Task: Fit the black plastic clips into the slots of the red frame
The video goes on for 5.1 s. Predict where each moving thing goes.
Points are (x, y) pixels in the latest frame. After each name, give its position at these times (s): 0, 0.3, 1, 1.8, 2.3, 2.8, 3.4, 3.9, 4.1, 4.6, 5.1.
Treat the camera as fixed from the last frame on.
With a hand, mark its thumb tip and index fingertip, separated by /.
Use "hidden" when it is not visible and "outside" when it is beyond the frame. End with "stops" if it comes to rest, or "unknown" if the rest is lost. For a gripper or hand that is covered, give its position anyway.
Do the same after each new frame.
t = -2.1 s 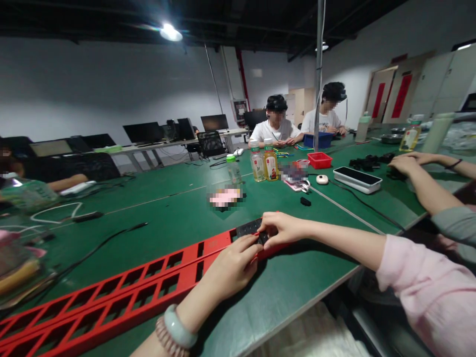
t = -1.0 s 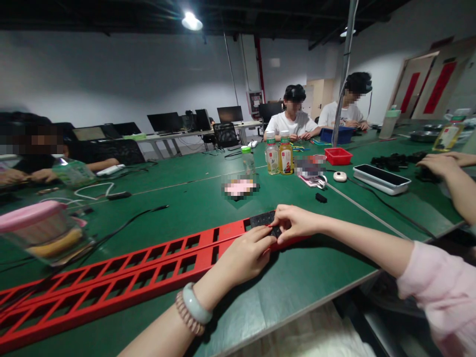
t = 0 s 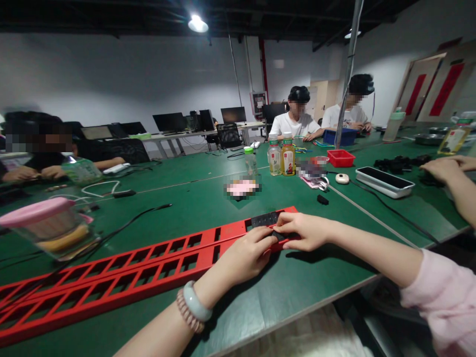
black plastic clip: (323, 199) (323, 199) (322, 197) (294, 217) (297, 221) (292, 227) (289, 229) (286, 232) stops
left hand: (270, 250)/(282, 243) (269, 251)/(282, 237) (271, 253)/(285, 239) (271, 255)/(285, 241) (309, 274)/(299, 245) (306, 274)/(295, 245) (305, 274)/(300, 251) (306, 275)/(302, 258) (306, 274)/(302, 259) stops
right hand: (287, 250)/(277, 240) (294, 228)/(283, 224) (327, 203)/(316, 199) (297, 222)/(293, 211) (295, 228)/(291, 211) (295, 235)/(287, 220) (292, 238)/(282, 222) (289, 239)/(279, 226) (289, 239)/(280, 227) (289, 238)/(282, 226) (288, 239)/(283, 230)

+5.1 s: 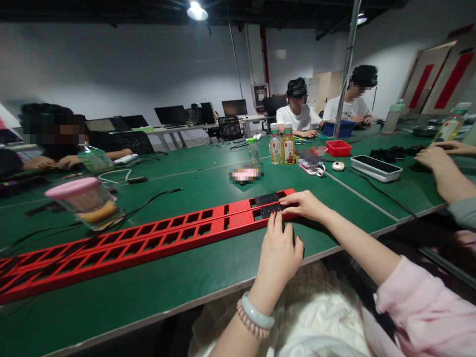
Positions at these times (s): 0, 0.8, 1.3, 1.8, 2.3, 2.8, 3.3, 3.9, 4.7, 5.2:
bunch of black plastic clips: (267, 199) (267, 199) (267, 199) (255, 201) (256, 197) (277, 180) (272, 184) stops
bunch of black plastic clips: (271, 210) (271, 210) (271, 210) (271, 210) (271, 210) (271, 210) (261, 217) (272, 186) (282, 186) (285, 181)
left hand: (298, 237)/(294, 229) (298, 237)/(294, 229) (296, 245)/(292, 233) (256, 237)/(255, 219) (258, 242)/(251, 220) (259, 243)/(251, 220) stops
right hand: (284, 213)/(280, 206) (284, 212)/(280, 207) (278, 204)/(274, 197) (252, 204)/(261, 197) (251, 199)/(260, 197) (272, 183)/(280, 181) (258, 208)/(271, 202) (271, 192)/(274, 187) (284, 186)/(278, 180) (297, 189)/(290, 179)

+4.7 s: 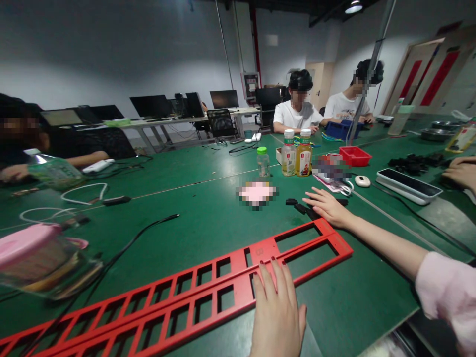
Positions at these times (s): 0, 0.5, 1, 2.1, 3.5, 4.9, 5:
black plastic clip: hidden hidden hidden (288, 202) (295, 239) (282, 241) (282, 240)
left hand: (307, 304)/(286, 267) (307, 304)/(286, 267) (308, 308)/(286, 270) (308, 307)/(287, 270) (306, 294)/(294, 267) (298, 286)/(292, 260) (298, 286)/(292, 261)
right hand: (314, 210)/(304, 201) (329, 212)/(319, 199) (311, 216)/(302, 198) (285, 207)/(286, 201) (297, 249)/(285, 229) (290, 250)/(278, 239) (290, 250)/(278, 239)

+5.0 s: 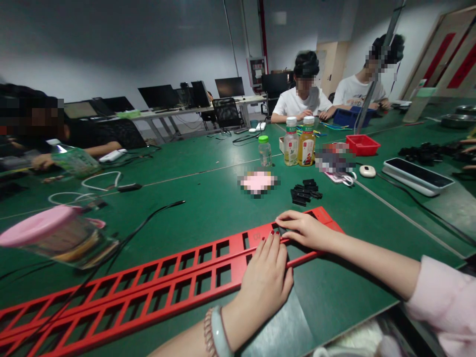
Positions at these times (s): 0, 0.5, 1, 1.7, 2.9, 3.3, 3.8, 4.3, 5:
black plastic clip: hidden hidden hidden hidden (319, 194) (318, 196) (319, 198) (303, 209) (290, 221)
right hand: (284, 236)/(273, 226) (283, 237)/(273, 228) (284, 237)/(274, 228) (284, 236)/(273, 230) (320, 193)/(314, 185) (319, 202)/(314, 199) (323, 204)/(316, 200) (305, 219)/(297, 207) (292, 231)/(282, 216)

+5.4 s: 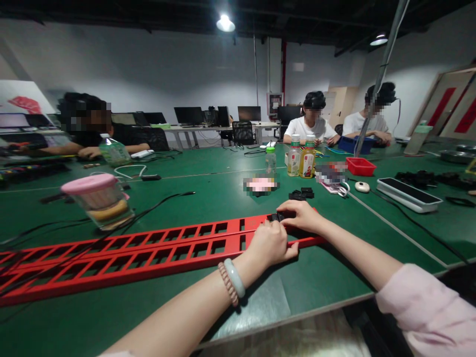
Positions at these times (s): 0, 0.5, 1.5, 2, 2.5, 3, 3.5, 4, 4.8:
black plastic clip: hidden hidden hidden hidden hidden hidden (308, 188) (293, 203) (288, 208)
left hand: (296, 243)/(280, 233) (289, 245)/(277, 233) (278, 248)/(282, 226) (280, 247)/(285, 225) (279, 246)/(284, 224) (278, 242)/(284, 222) (278, 245)/(284, 224) (281, 247)/(287, 226) (285, 250)/(289, 224)
right hand: (282, 223)/(276, 213) (281, 224)/(275, 215) (281, 223)/(273, 218) (282, 222)/(274, 219) (306, 196)/(297, 191) (313, 195)/(308, 192) (313, 192)/(309, 188) (290, 206)/(289, 206) (286, 218)/(282, 203)

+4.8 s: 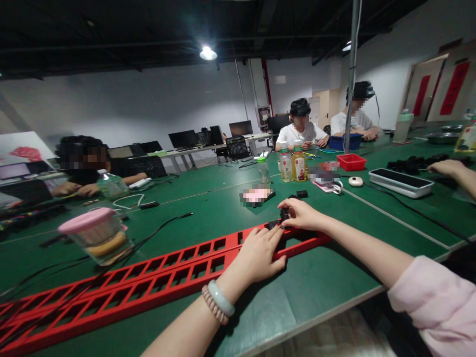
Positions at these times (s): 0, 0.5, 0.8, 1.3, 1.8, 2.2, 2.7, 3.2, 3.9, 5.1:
black plastic clip: (284, 214) (283, 219) (284, 219) (283, 221) (283, 222) (281, 223) (283, 221) (284, 224) (284, 224) hidden
black plastic clip: hidden hidden hidden hidden hidden hidden hidden (290, 202) (290, 204) (288, 217)
right hand: (284, 225)/(279, 211) (283, 229)/(280, 216) (282, 231)/(279, 217) (281, 232)/(276, 219) (282, 232)/(279, 221) (282, 232)/(281, 225) (284, 223)/(280, 217) (293, 207)/(289, 204) (294, 211)/(289, 211) (288, 226)/(283, 213)

